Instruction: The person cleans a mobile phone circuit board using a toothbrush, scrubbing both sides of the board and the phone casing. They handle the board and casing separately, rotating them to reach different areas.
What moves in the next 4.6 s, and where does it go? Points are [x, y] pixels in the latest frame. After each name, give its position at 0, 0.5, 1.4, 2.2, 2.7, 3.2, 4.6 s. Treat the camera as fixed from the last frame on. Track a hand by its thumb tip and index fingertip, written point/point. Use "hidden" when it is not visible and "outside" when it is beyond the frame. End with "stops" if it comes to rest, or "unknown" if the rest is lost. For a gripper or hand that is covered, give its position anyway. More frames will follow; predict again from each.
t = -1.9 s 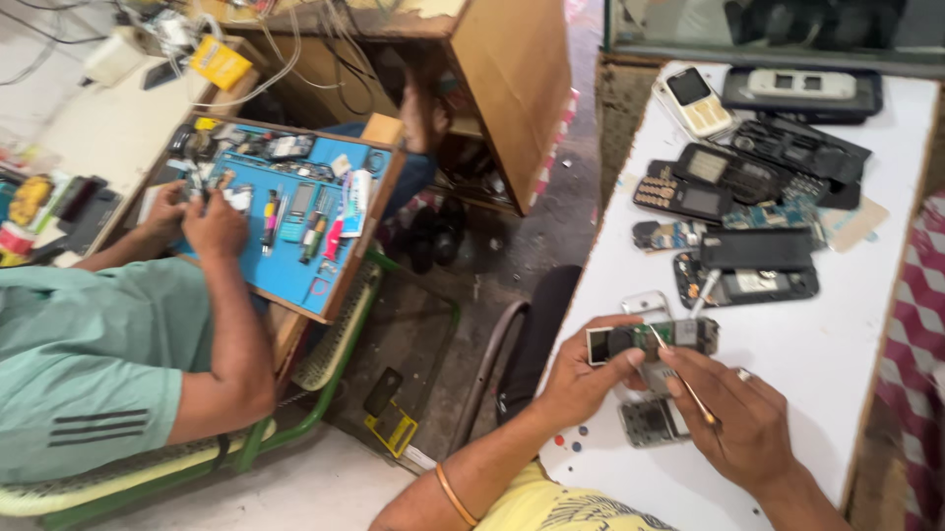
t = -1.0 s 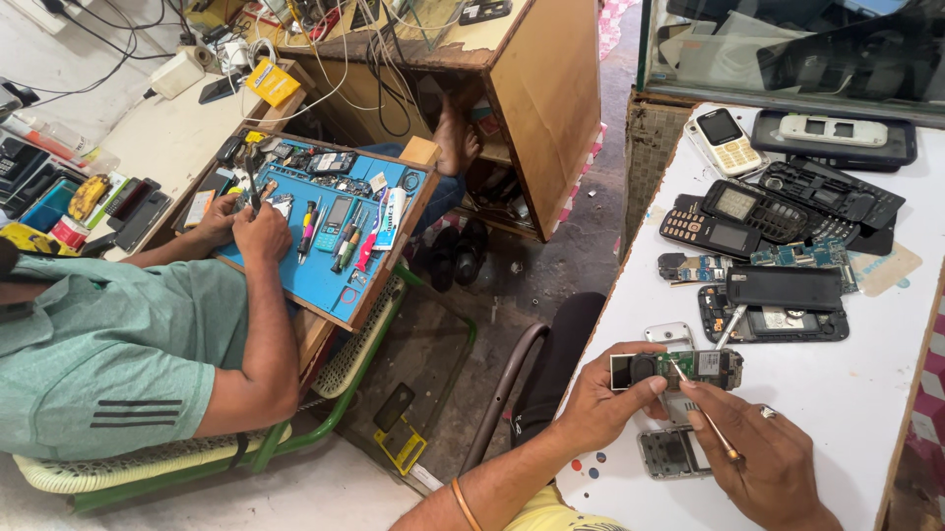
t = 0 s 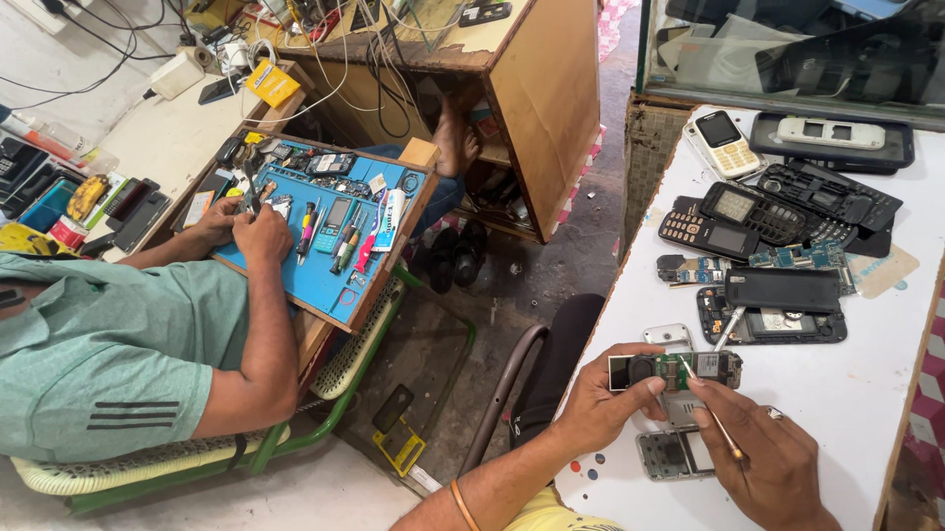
copper-coloured screwdriver: [713, 414] [707, 409] [717, 410] [707, 412] [714, 415] [720, 421] [702, 432]
left hand: [656, 385]/[662, 357] [654, 382]/[659, 352] [659, 384]/[665, 354] [653, 383]/[657, 354] [648, 373]/[658, 351] [634, 358]/[657, 349] [639, 368]/[661, 359]
right hand: [702, 416]/[697, 384] [699, 416]/[694, 386] [708, 413]/[705, 380] [698, 418]/[694, 383] [703, 414]/[701, 383] [706, 420]/[701, 389] [689, 429]/[683, 405]

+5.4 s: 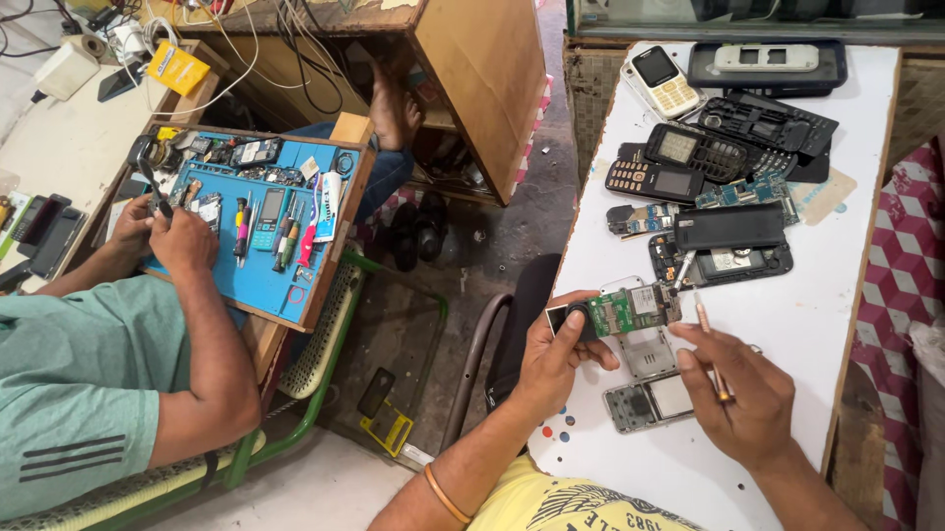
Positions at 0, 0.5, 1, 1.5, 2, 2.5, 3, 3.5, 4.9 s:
green phone circuit board with screen: [614, 311] [618, 316] [618, 317] [639, 326] [653, 350] [654, 359] [644, 346] [640, 350] [586, 322]
copper-coloured screwdriver: [710, 351] [731, 340] [739, 335] [732, 328] [722, 324] [703, 333] [695, 359] [693, 359] [668, 346]
left hand: [575, 316]/[597, 298] [580, 316]/[603, 301] [577, 313]/[601, 300] [583, 325]/[615, 313] [623, 370]/[629, 336] [631, 378]/[635, 328] [625, 369]/[625, 315] [622, 361]/[628, 323] [557, 297]/[604, 297]
right hand: [682, 355]/[683, 327] [697, 346]/[705, 322] [693, 350]/[708, 318] [702, 345]/[711, 322] [694, 346]/[695, 315] [678, 357]/[682, 314] [667, 363]/[665, 341] [661, 361]/[666, 348] [647, 370]/[641, 343]

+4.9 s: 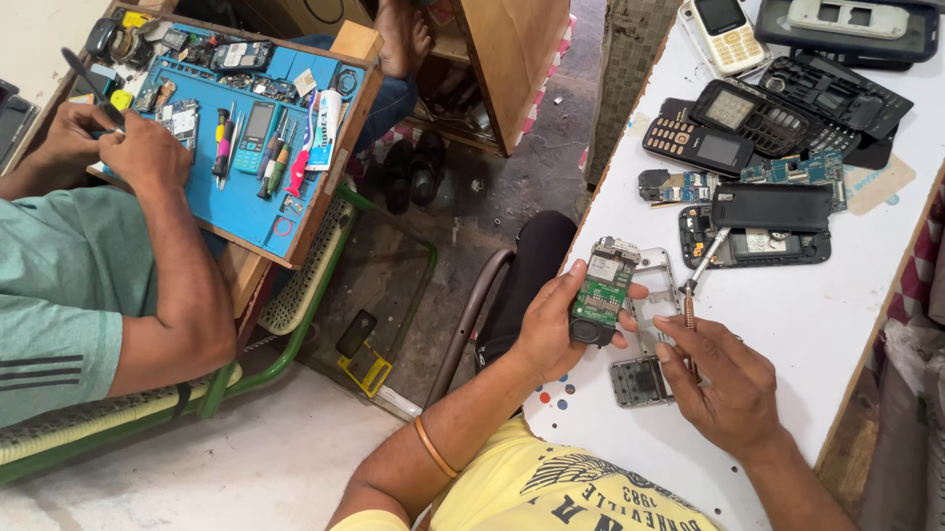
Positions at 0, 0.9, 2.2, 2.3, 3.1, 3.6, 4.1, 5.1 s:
green phone circuit board with screen: [602, 292] [278, 178] [580, 294] [617, 313] [599, 323] [586, 325] [590, 332] [613, 370]
copper-coloured screwdriver: [690, 327] [752, 335] [742, 332] stops
pink and blue toothbrush: [301, 159] [300, 159] [645, 258] [706, 266] [686, 349] [648, 375] [647, 371] [661, 325]
left hand: [575, 262]/[626, 267] [306, 177]/[289, 173] [622, 304]/[609, 284] [658, 330]/[647, 311] [553, 262]/[621, 256] [565, 265]/[615, 268] [575, 268]/[623, 273] [636, 315]/[667, 292]
right hand: [662, 350]/[661, 321] [727, 346]/[727, 319] [717, 320]/[723, 285] [701, 301]/[714, 249] [708, 378]/[706, 345] [667, 400]/[659, 369] [666, 400]/[659, 369] [660, 361]/[689, 274]

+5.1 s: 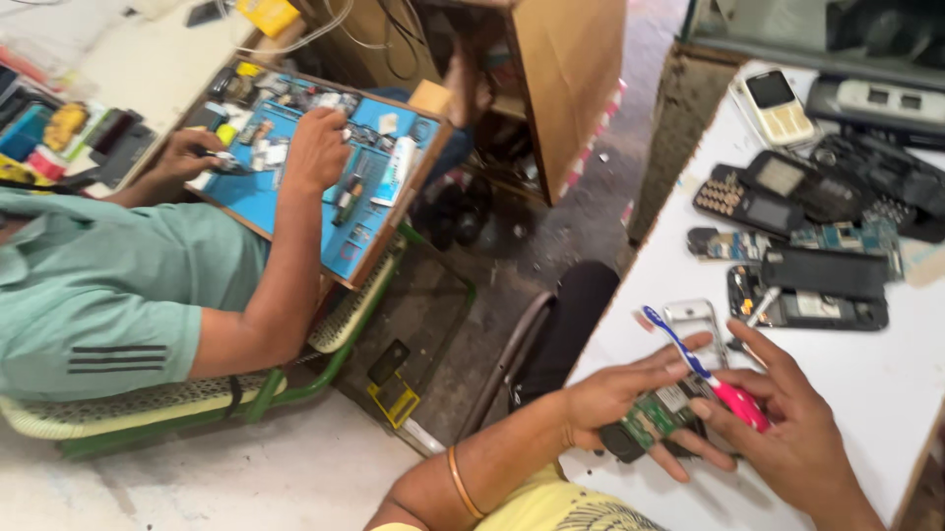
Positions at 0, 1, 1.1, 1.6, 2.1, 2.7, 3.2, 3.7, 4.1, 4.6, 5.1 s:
green phone circuit board with screen: [656, 414] [694, 363] [685, 351] [695, 358] [699, 351] [694, 349] [691, 344] [690, 347] [696, 352] [689, 346] [667, 338]
pink and blue toothbrush: [706, 375] [789, 360] [787, 369] [736, 397] [729, 397] [722, 395] [730, 419] [730, 403] [737, 399] [737, 412] [720, 398]
left hand: [681, 361]/[713, 343] [649, 338]/[688, 345] [632, 326]/[676, 337] [649, 333]/[693, 343] [650, 334]/[690, 341] [647, 329]/[685, 344] [638, 321]/[684, 337] [638, 323]/[684, 336] [643, 327]/[688, 339] [656, 339]/[683, 339] [637, 330]/[663, 334]
right hand: [704, 411]/[736, 327] [770, 385]/[799, 344] [774, 393]/[801, 352] [744, 425]/[739, 386] [735, 429]/[734, 388] [736, 425]/[735, 398] [735, 440]/[734, 404] [741, 431]/[741, 412] [751, 431]/[745, 400] [740, 443]/[741, 404] [735, 434]/[726, 395]

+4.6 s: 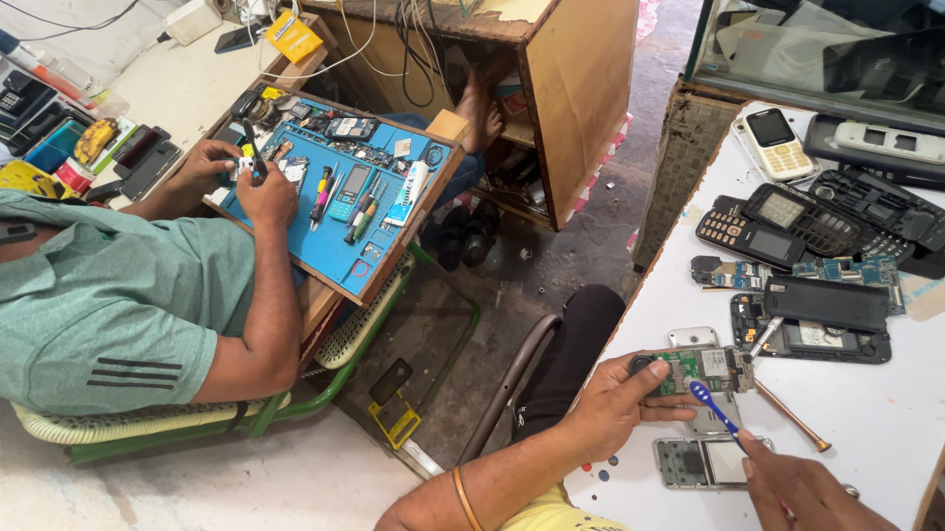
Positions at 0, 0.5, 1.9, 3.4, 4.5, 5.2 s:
green phone circuit board with screen: [691, 370] [670, 362] [681, 367] [685, 370] [693, 381] [692, 381]
pink and blue toothbrush: [740, 438] [722, 422] [739, 396] [727, 448] stops
left hand: [659, 362]/[685, 363] [640, 352]/[666, 357] [655, 368]/[678, 358] [657, 374]/[681, 371] [655, 369]/[689, 366] [650, 367]/[687, 365]
right hand: [743, 469]/[743, 431] [737, 459]/[728, 419] [751, 432]/[741, 395] [728, 472]/[724, 431] [713, 463]/[714, 434] [719, 461]/[722, 429]

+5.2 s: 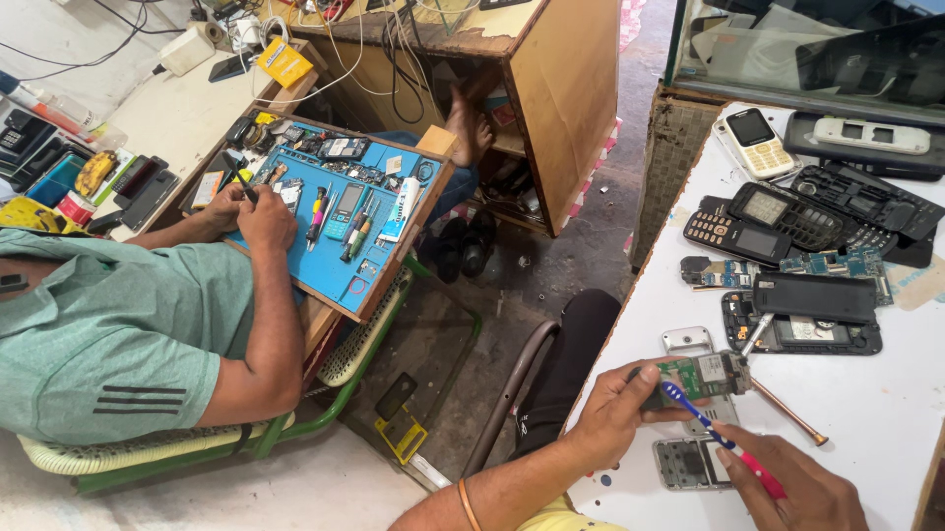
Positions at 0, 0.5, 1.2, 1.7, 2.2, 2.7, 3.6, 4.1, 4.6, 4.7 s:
pink and blue toothbrush: [723, 441] [726, 426] [739, 441] [729, 440] [737, 417] [739, 423] [735, 436] [727, 442] [742, 440] [751, 441]
right hand: [723, 458]/[724, 426] [727, 446]/[729, 413] [747, 458]/[741, 431] [730, 454]/[732, 430] [739, 439]/[740, 406] [740, 443]/[742, 415] [733, 452]/[733, 426] [725, 456]/[723, 427] [740, 449]/[743, 426] [756, 452]/[754, 431]

